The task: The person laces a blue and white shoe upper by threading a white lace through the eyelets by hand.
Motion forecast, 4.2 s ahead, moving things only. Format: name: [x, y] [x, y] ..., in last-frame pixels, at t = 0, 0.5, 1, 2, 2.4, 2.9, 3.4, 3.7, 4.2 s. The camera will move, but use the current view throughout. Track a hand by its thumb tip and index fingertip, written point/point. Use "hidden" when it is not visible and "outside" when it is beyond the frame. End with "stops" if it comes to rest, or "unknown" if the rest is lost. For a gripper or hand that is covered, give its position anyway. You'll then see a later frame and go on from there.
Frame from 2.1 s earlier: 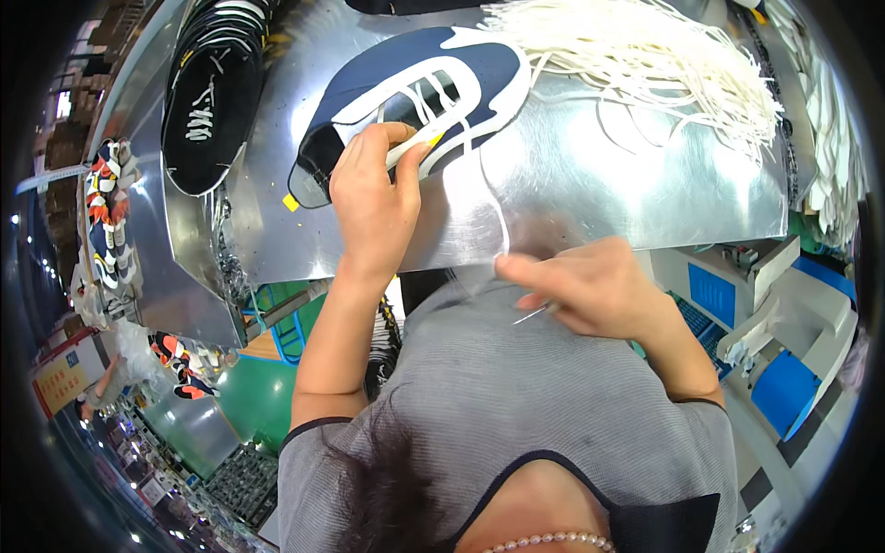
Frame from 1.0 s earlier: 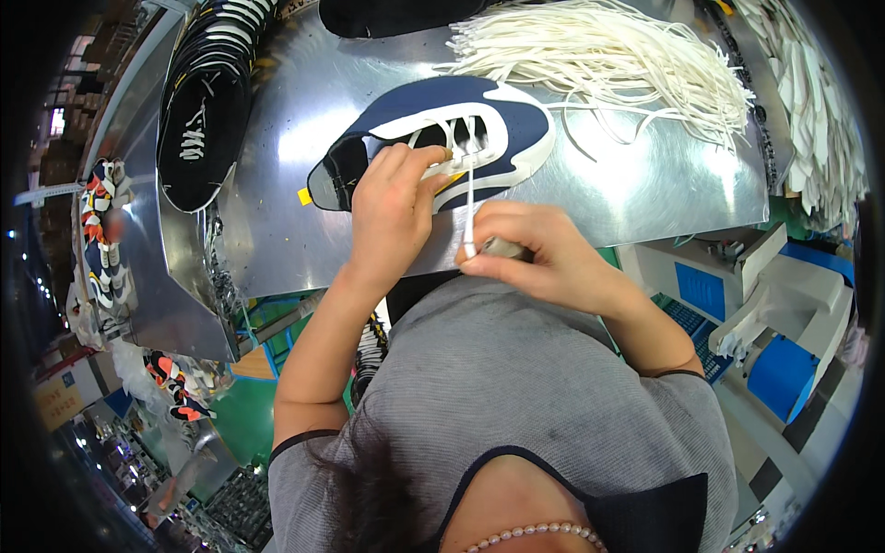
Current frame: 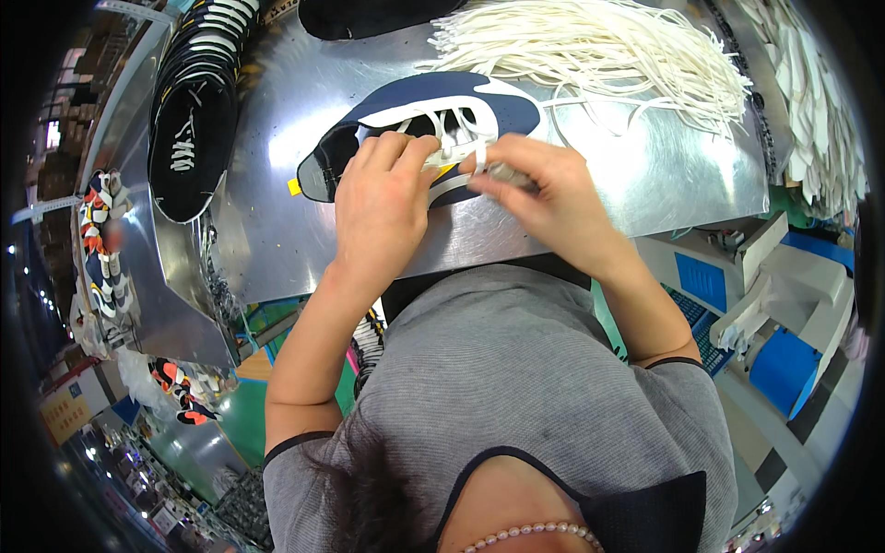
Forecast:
blue and white shoe upper: [422, 135] [428, 134] [420, 137] [418, 146] [419, 161] [420, 171] [410, 181] [421, 186] [440, 190]
white shoelace: [467, 145] [474, 154] [472, 129] [463, 138] [467, 159] [465, 192] [452, 204] [479, 226] hidden
lacing awl with grey handle: [506, 174] [515, 215] [524, 110] [471, 175] [468, 185] [519, 190] [461, 176] [474, 179] hidden
left hand: [430, 167]/[433, 142] [429, 172]/[437, 143] [467, 172]/[435, 151] [458, 189]/[440, 170] [444, 205]/[435, 184] [443, 216]/[434, 204] [440, 224]/[433, 224] [445, 238]/[447, 235] [460, 244]/[439, 195]
right hand: [475, 187]/[475, 166] [475, 227]/[464, 208] [478, 111]/[483, 96] [475, 174]/[485, 170] [470, 180]/[480, 184] [515, 188]/[521, 178] [471, 185]/[474, 175] [472, 201]/[472, 186] unknown

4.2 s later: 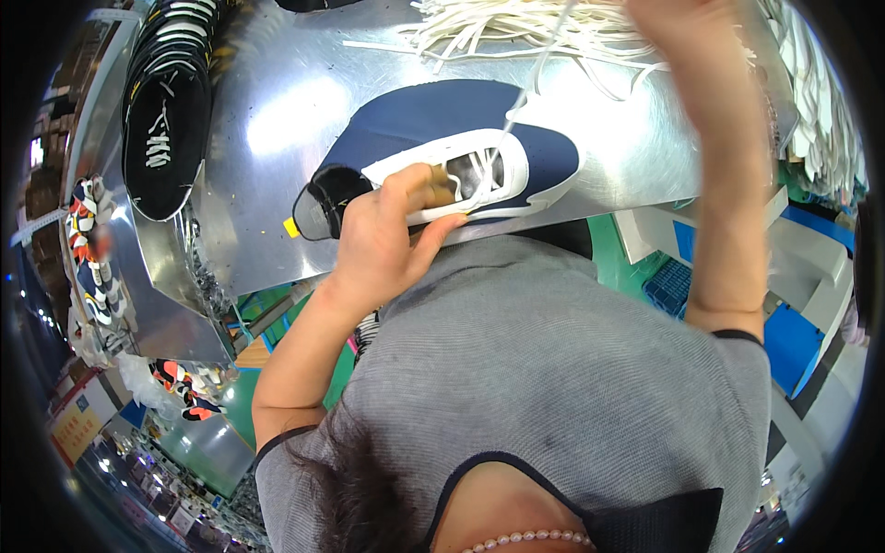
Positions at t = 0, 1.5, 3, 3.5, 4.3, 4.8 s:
blue and white shoe upper: [436, 159] [420, 151] [430, 178] [426, 150] [422, 161] [410, 146]
white shoelace: hidden [458, 139] [459, 141] [398, 101] [445, 129] [440, 132]
lacing awl with grey handle: hidden hidden [497, 153] [484, 159] [476, 95] [464, 76]
left hand: [459, 217]/[435, 165] [457, 197]/[427, 150] [461, 111]/[456, 115] outside [421, 69]/[415, 47] [410, 181]/[397, 161]

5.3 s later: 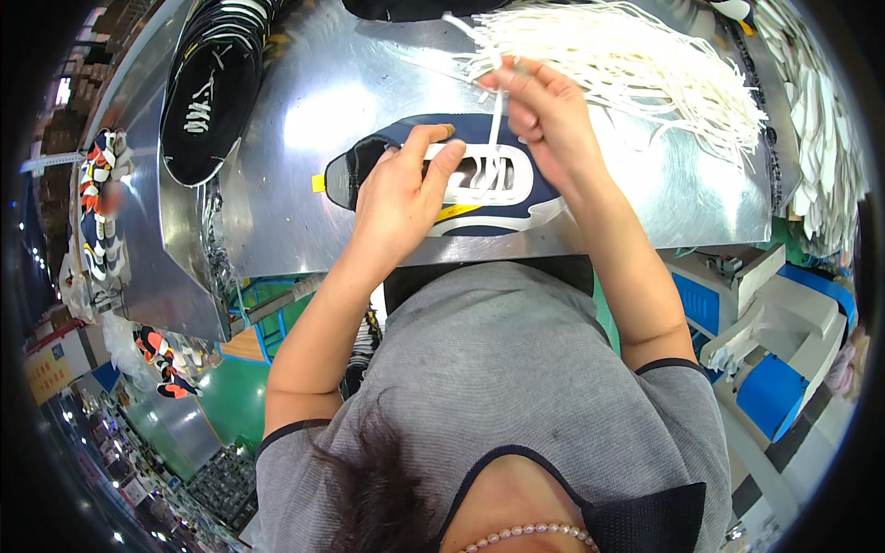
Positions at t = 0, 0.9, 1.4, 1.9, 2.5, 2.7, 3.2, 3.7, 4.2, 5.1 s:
blue and white shoe upper: [454, 177] [451, 168] [445, 166] [440, 161] [439, 166] [435, 165] [439, 168] [442, 171] [457, 144] [454, 159]
white shoelace: [492, 149] [489, 190] [488, 200] [459, 219] [473, 181] [466, 178] [462, 167] [467, 170] [472, 151] [469, 154]
lacing awl with grey handle: [499, 66] [525, 190] [509, 178] [508, 156] [507, 132] [504, 131] [512, 183] [482, 176] [493, 171] [512, 162]
left hand: [456, 151]/[441, 134] [464, 174]/[436, 152] [461, 180]/[434, 154] [443, 180]/[436, 155] [450, 167]/[409, 117] [450, 156]/[393, 99] [455, 173]/[433, 121] [454, 157]/[440, 123] [441, 109]/[437, 100] [465, 200]/[447, 179]
right hand: [502, 75]/[499, 63] [496, 195]/[495, 196] [498, 180]/[507, 175] [463, 189]/[469, 172] [479, 140]/[479, 120] [483, 135]/[480, 119] [475, 172]/[473, 152] [479, 179]/[467, 160] [459, 248]/[446, 232] [477, 163]/[484, 155]

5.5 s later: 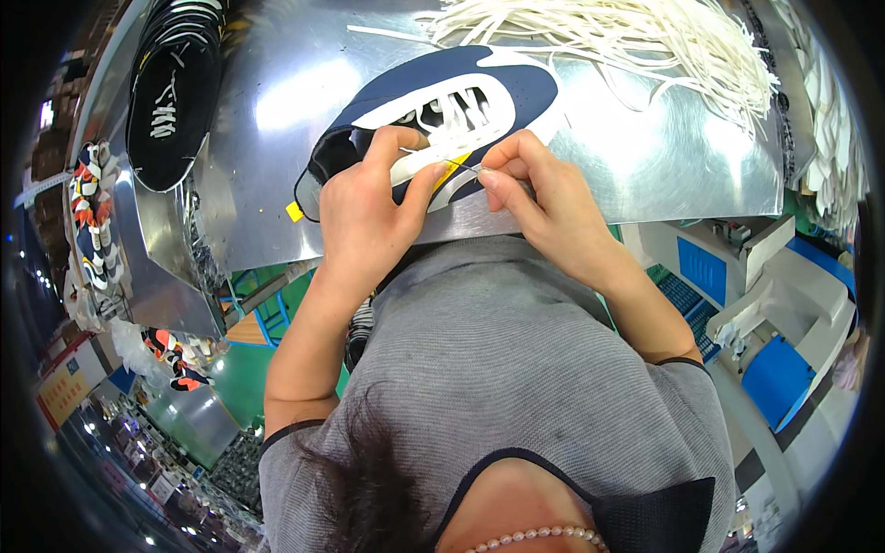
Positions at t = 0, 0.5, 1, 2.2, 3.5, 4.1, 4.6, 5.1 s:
blue and white shoe upper: [429, 127] [428, 130] [439, 141] [431, 141] [423, 141] [430, 128] [415, 125] [395, 126]
white shoelace: [456, 118] [458, 136] [477, 141] [456, 139] [464, 144] [479, 133] [466, 133] [465, 132]
lacing awl with grey handle: [491, 177] [486, 181] [487, 63] [499, 150] [499, 107] [550, 111] [516, 164] [542, 156]
left hand: [441, 166]/[419, 149] [443, 189]/[431, 153] [448, 207]/[426, 158] [414, 127]/[388, 79] [392, 122]/[395, 69] [402, 99]/[410, 44] [391, 217]/[359, 187] [430, 165]/[434, 134]
right hand: [485, 176]/[494, 168] [486, 170]/[498, 166] [483, 66]/[478, 65] [486, 162]/[474, 142] [483, 120]/[487, 104] [509, 136]/[520, 117] [515, 171]/[510, 157] [512, 166]/[517, 152]

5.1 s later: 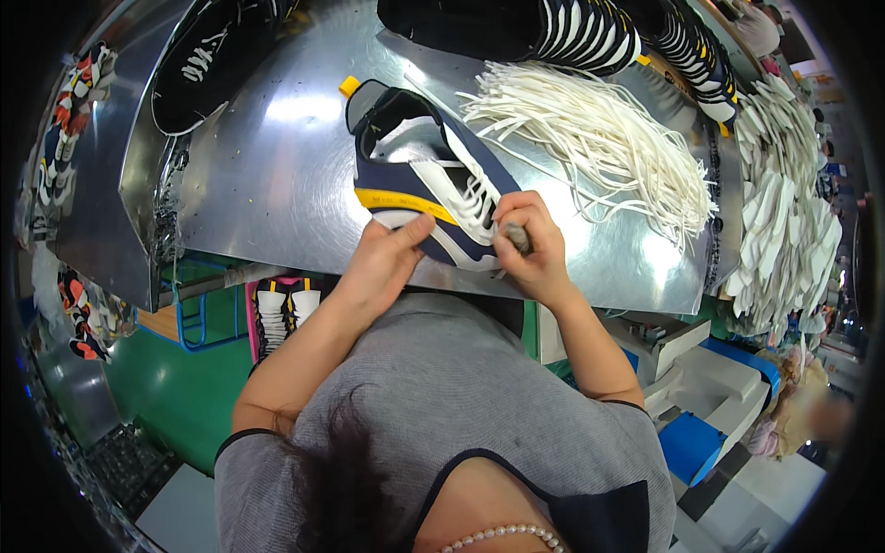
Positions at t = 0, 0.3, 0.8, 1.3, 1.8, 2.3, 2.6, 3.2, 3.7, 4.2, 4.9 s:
blue and white shoe upper: [429, 177] [407, 169] [181, 78] [217, 65] stops
white shoelace: [473, 200] [446, 191] [307, 109] [217, 67] stops
lacing awl with grey handle: [517, 236] [565, 196] [534, 229] [472, 256] [551, 255] [453, 174] [459, 167] [473, 178] [471, 193] [479, 198] [486, 140]
blue and white shoe upper: [459, 25] [459, 25] [459, 25] [459, 25] [361, 147] [348, 186] [369, 180] [382, 163] [380, 169] [382, 167] [360, 170]
white shoelace: hidden hidden [509, 261] [529, 223] [515, 231] [427, 190] [441, 155] [436, 198] [429, 191] [433, 194] [411, 202]
left hand: [429, 217]/[434, 194] [383, 210]/[388, 167] [240, 84]/[240, 56] [386, 23]/outside [428, 214]/[450, 176] [353, 169]/[325, 167] [398, 152]/[409, 185] [418, 174]/[429, 166] [421, 173]/[430, 164] [421, 171]/[433, 173] [385, 193]/[386, 170]
right hand: [491, 238]/[500, 228] [539, 200]/[542, 193] [519, 226]/[522, 214] [453, 263]/[454, 251] [521, 255]/[513, 249] [427, 179]/[417, 171] [423, 170]/[439, 152] [434, 178]/[460, 161] [456, 194]/[463, 188] [457, 192]/[464, 186] [443, 146]/[458, 131]

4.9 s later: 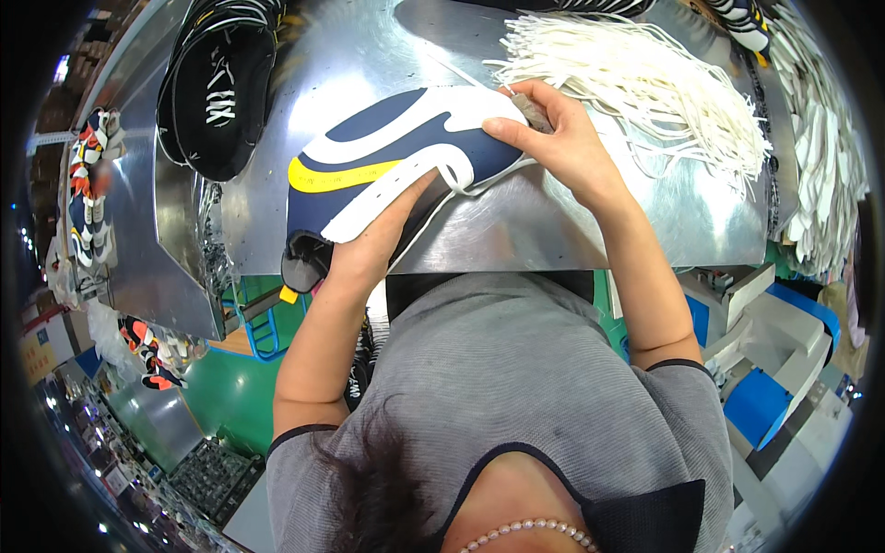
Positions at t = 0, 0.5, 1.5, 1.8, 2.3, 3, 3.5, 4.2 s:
lacing awl with grey handle: [528, 109] [535, 125] [603, 184] [515, 139] [622, 294] [524, 111] [537, 199] [561, 198]
blue and white shoe upper: [401, 163] [401, 149] [420, 35] [404, 36] [445, 125] [441, 163] [444, 167] [438, 173]
white shoelace: [463, 188] [492, 162] [491, 122] [475, 90] [521, 225] [499, 185] [507, 182] [510, 193]
left hand: [434, 184]/[429, 158] [431, 192]/[419, 179] [441, 122]/[435, 101] [428, 122]/[417, 100] [459, 172]/[447, 144] [488, 174]/[464, 172] [486, 160]/[460, 164] [451, 206]/[469, 192]
right hand: [484, 125]/[496, 103] [489, 135]/[507, 111] [558, 180]/[552, 150] [474, 148]/[477, 140] [591, 304]/[587, 292] [486, 118]/[486, 108] [521, 197]/[527, 192] [557, 206]/[559, 195]

